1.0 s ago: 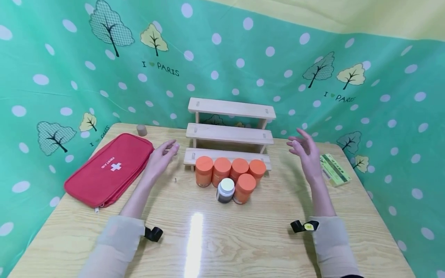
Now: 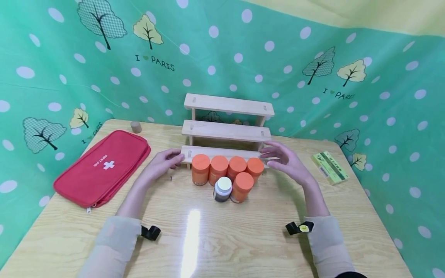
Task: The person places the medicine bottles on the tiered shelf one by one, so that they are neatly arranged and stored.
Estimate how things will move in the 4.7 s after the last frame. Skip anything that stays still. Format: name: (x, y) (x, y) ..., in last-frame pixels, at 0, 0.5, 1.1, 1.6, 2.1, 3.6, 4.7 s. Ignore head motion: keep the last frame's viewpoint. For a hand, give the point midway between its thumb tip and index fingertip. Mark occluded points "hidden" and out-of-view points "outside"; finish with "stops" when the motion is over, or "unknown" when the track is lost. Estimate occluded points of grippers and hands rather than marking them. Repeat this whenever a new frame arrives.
orange medicine bottle: (254, 168) (254, 168) (254, 168) (254, 168) (255, 166) (254, 119) (225, 83)
right hand: (264, 152) (258, 160) (253, 166) (251, 168) (253, 165) (256, 108) (225, 70)

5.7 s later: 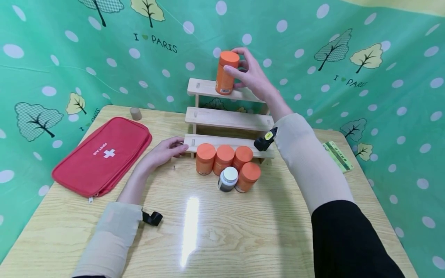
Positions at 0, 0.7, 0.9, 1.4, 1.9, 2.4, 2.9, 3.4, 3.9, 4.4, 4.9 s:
right hand: (224, 58) (232, 57) (239, 60) (261, 81) (266, 106) (264, 138) (260, 156) (252, 167) (249, 173) (248, 174) (253, 171)

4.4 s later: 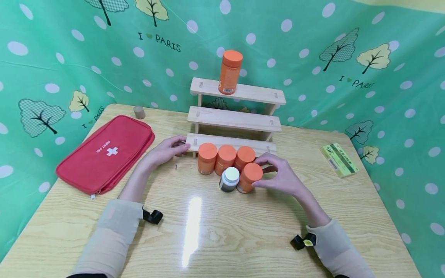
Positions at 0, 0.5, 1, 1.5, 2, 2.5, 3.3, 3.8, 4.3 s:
orange medicine bottle: (250, 178) (253, 177) (264, 169) (273, 158) (275, 142) (277, 116) (271, 82) (262, 76) (259, 76)
right hand: (250, 175) (254, 172) (268, 162) (278, 151) (280, 133) (282, 105) (273, 67) (265, 60) (261, 61)

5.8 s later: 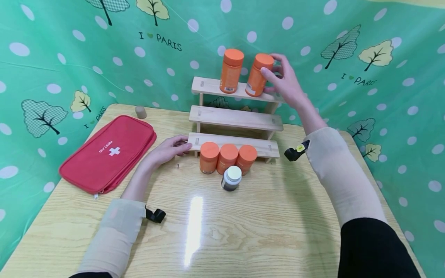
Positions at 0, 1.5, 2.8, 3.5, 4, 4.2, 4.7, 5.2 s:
orange medicine bottle: (245, 159) (245, 159) (245, 159) (246, 160) (246, 159) (247, 157) (250, 153) (254, 135)
right hand: (263, 60) (275, 119) (247, 152) (243, 156) (244, 155) (246, 152) (250, 145) (255, 125)

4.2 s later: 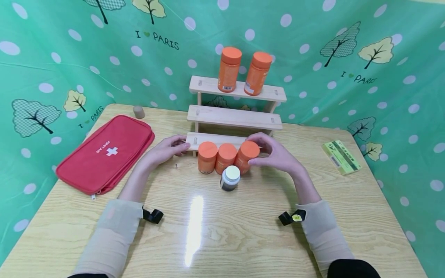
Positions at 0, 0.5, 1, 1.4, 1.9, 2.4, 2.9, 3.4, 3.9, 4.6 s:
orange medicine bottle: (246, 157) (249, 153) (253, 135) (247, 114) (234, 98) (226, 99) (225, 102) stops
right hand: (245, 152) (249, 144) (254, 124) (246, 102) (232, 84) (224, 85) (222, 89) stops

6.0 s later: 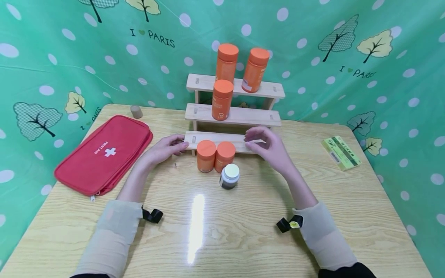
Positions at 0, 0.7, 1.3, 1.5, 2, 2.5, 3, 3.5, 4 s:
small white bottle with dark blue label: (229, 176) (229, 176) (229, 176) (229, 176) (231, 177) (239, 171) (247, 158) (255, 135) (255, 113)
right hand: (245, 138) (235, 158) (230, 173) (229, 175) (229, 175) (238, 167) (248, 152) (256, 128) (255, 103)

